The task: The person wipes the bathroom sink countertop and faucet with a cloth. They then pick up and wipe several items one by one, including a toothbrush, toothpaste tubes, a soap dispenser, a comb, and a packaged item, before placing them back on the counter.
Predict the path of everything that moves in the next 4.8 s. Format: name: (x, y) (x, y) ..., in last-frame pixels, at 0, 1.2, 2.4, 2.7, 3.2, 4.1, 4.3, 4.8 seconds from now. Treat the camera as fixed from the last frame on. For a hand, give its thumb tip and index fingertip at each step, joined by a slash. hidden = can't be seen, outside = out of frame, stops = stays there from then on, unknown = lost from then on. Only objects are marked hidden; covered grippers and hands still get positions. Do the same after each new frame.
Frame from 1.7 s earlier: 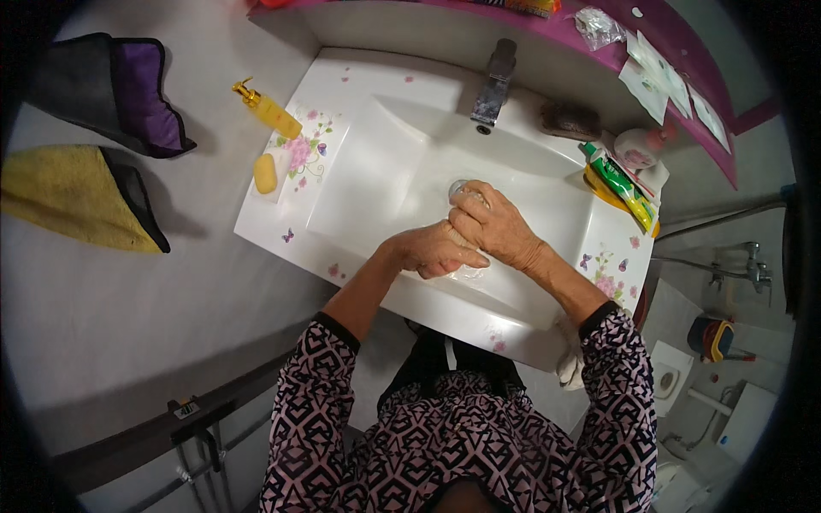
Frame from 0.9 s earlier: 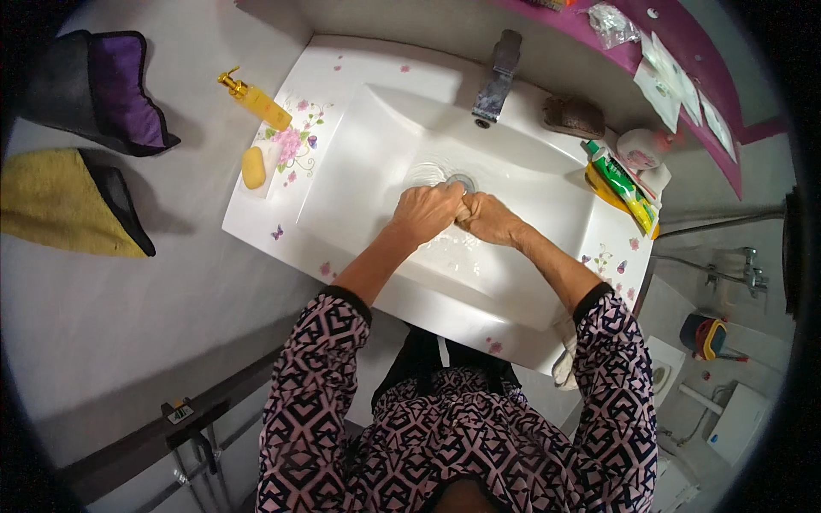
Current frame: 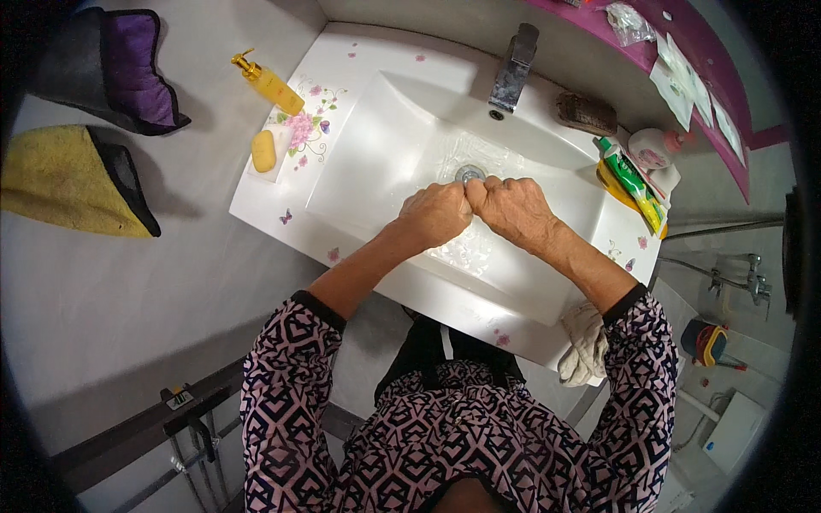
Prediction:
beige wiping cloth: (470, 201) (463, 204) (493, 241) (488, 238) (488, 250) (452, 286) (427, 306) (332, 254)
left hand: (468, 214)/(453, 210) (449, 183)/(444, 176) (451, 234)/(454, 207) (410, 196)/(432, 214) (439, 215)/(451, 228) (405, 245)/(409, 237) (348, 264)/(338, 263) (306, 288)/(325, 272)
right hand: (487, 199)/(488, 195) (476, 212)/(479, 206) (546, 232)/(538, 226) (556, 211)/(546, 226) (545, 214)/(538, 203) (487, 316)/(483, 303) (442, 332)/(439, 324) (323, 283)/(310, 268)

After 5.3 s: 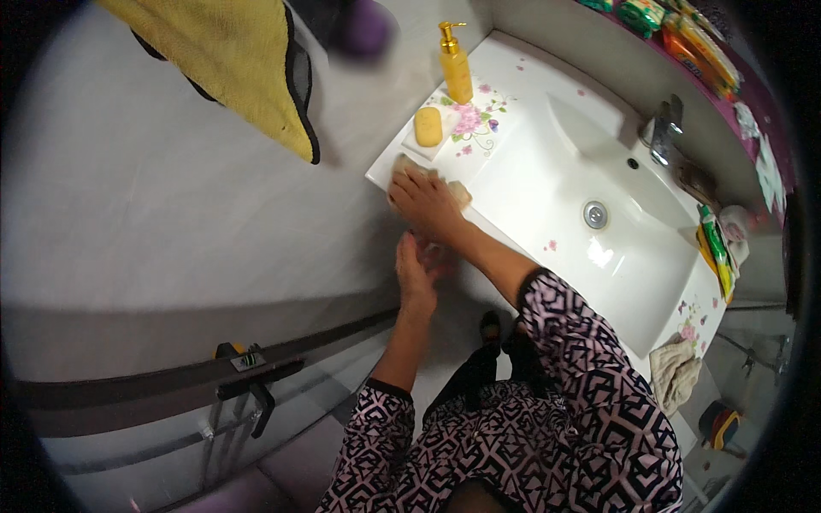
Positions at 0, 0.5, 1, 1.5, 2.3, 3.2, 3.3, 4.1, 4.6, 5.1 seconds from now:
beige wiping cloth: (428, 187) (462, 185) (524, 98) (545, 71) (525, 105) (473, 131) (459, 164) (433, 139) (406, 182) (484, 111)
yellow soap bar on a white dish: (428, 127) (428, 127) (428, 127) (428, 127) (428, 127) (428, 127) (428, 127) (376, 182) (350, 193) (401, 140)
left hand: (408, 233)/(419, 228) (428, 202)/(429, 195) (466, 198)/(450, 180) (462, 205)/(448, 182) (465, 193)/(442, 176) (446, 170)/(394, 148) (436, 157)/(385, 131) (400, 198)/(361, 176) (376, 202)/(333, 185) (416, 162)/(387, 128)
right hand: (402, 204)/(397, 188) (462, 205)/(457, 182) (517, 93)/(516, 79) (529, 80)/(531, 67) (506, 109)/(514, 89) (459, 153)/(461, 128) (448, 178)/(448, 157) (431, 154)/(423, 139) (386, 198)/(379, 183) (475, 115)/(474, 93)

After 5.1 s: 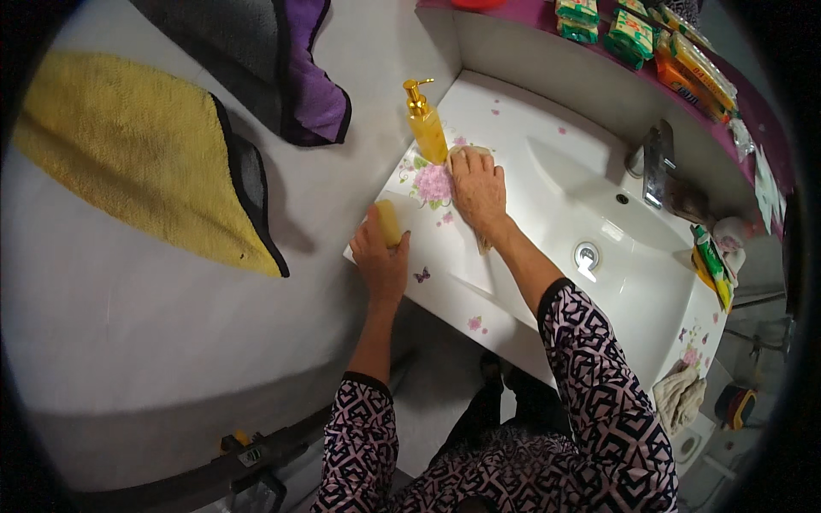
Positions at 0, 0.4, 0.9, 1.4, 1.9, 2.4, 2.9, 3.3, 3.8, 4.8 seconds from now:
beige wiping cloth: (471, 173) (483, 128) (544, 128) (431, 134) (460, 120) (597, 158) (536, 123) (481, 166) (437, 232) (530, 313)
yellow soap bar on a white dish: (387, 223) (401, 213) (385, 218) (385, 218) (385, 218) (385, 218) (385, 218) (385, 218) (391, 226) (380, 226)
yellow pump bottle: (426, 128) (426, 128) (426, 125) (399, 191) (418, 182) (454, 121) (451, 104) (459, 109) stops
left hand: (406, 237)/(373, 208) (425, 214)/(397, 186) (444, 138)/(418, 127) (425, 207)/(393, 189) (429, 199)/(402, 181) (467, 136)/(445, 122) (465, 119)/(441, 104) (432, 184)/(399, 160) (403, 235)/(372, 212) (544, 325)/(543, 301)
right hand: (462, 179)/(458, 155) (477, 133)/(474, 114) (540, 117)/(541, 107) (438, 152)/(420, 143) (460, 138)/(450, 128) (593, 155)/(594, 142) (532, 130)/(526, 113) (482, 192)/(466, 173) (434, 260)/(426, 241) (517, 350)/(516, 329)

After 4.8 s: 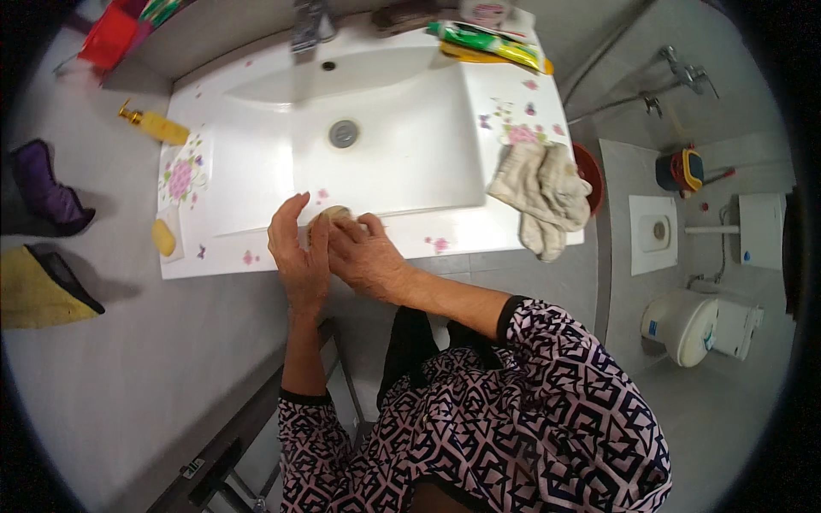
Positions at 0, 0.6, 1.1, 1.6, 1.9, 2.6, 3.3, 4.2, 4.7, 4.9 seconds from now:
beige wiping cloth: (330, 222) (413, 180) (488, 146) (469, 145) (495, 129) (521, 190) (507, 200) (445, 141) (517, 220) (521, 136)
crumpled off-white rag: (543, 195) (535, 195) (383, 240) (257, 247) (256, 253) (293, 247) stops
left hand: (327, 219)/(308, 198) (521, 196)/(538, 176) (364, 267)/(376, 238) (254, 268)/(241, 243) (257, 234)/(233, 239) (502, 208)/(474, 193) (501, 210)/(463, 194) (498, 252)/(440, 247) (492, 238)/(451, 231) (516, 219)/(471, 214)
right hand: (349, 266)/(326, 245) (476, 282)/(469, 266) (497, 179)/(479, 163) (476, 178)/(457, 161) (503, 161)/(487, 145) (541, 216)/(527, 207) (526, 231)/(515, 228) (447, 167)/(431, 154) (538, 232)/(515, 233) (534, 163)/(514, 143)

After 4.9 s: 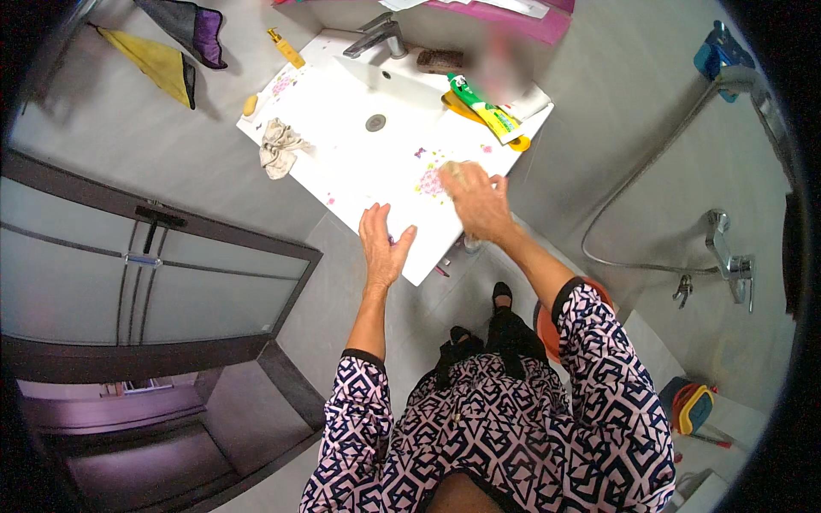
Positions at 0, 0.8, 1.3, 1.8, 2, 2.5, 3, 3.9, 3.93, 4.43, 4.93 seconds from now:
beige wiping cloth: (457, 176) (511, 184) (464, 179) (363, 197) (353, 221) (451, 187) (447, 242) (471, 250) (484, 235) (523, 171) (485, 201)
green and yellow toothpaste tube: (485, 108) (485, 108) (485, 108) (485, 108) (485, 108) (485, 108) (485, 108) (485, 108) (485, 108) (484, 130) (438, 195)
yellow long-handled brush: (473, 117) (473, 117) (473, 117) (473, 117) (473, 117) (473, 117) (473, 117) (473, 117) (473, 117) (473, 117) (457, 169)
left hand: (413, 230)/(385, 205) (423, 241)/(393, 212) (419, 252)/(388, 221) (392, 253)/(352, 250) (365, 256)/(349, 254) (408, 247)/(394, 240) (419, 250)/(411, 243) (483, 160)/(468, 148) (489, 155)/(471, 144) (498, 153)/(489, 159) (432, 228)/(433, 222)
right hand: (458, 203)/(445, 175) (502, 174)/(515, 166) (464, 206)/(460, 176) (369, 215)/(356, 207) (364, 250)/(347, 241) (452, 200)/(442, 179) (453, 262)/(435, 227) (483, 259)/(468, 247) (499, 244)/(480, 228) (526, 190)/(519, 159) (488, 223)/(477, 189)

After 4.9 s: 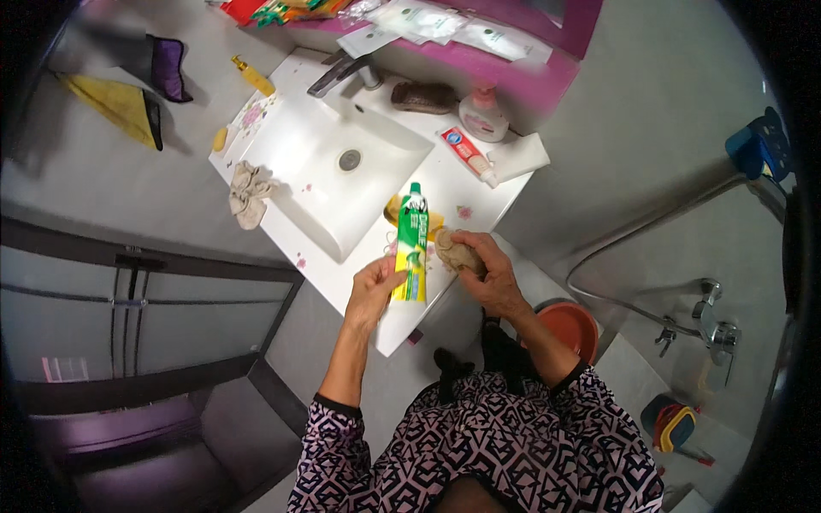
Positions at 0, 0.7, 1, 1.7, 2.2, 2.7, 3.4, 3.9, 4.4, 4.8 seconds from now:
beige wiping cloth: (458, 253) (401, 227) (404, 286) (400, 277) (399, 231) (419, 267) (363, 270) (355, 323) (350, 340) (376, 326)
green and yellow toothpaste tube: (412, 244) (400, 277) (404, 255) (403, 254) (398, 271) (402, 257) (356, 274) (333, 304) (328, 322) (350, 319)
yellow long-handled brush: (430, 222) (451, 250) stops
left hand: (408, 270)/(408, 260) (419, 303)/(390, 274) (418, 303)/(392, 272) (419, 301)/(390, 269) (411, 286)/(391, 272) (410, 275)/(395, 268) (336, 263)/(358, 245) (316, 298)/(340, 273) (313, 310)/(330, 286) (337, 301)/(349, 273)
right hand: (461, 272)/(450, 242) (401, 244)/(393, 230) (414, 298)/(395, 284) (415, 290)/(396, 275) (408, 250)/(395, 234) (421, 282)/(415, 259) (380, 289)/(359, 271) (368, 332)/(344, 330) (370, 350)/(344, 343) (375, 307)/(356, 289)

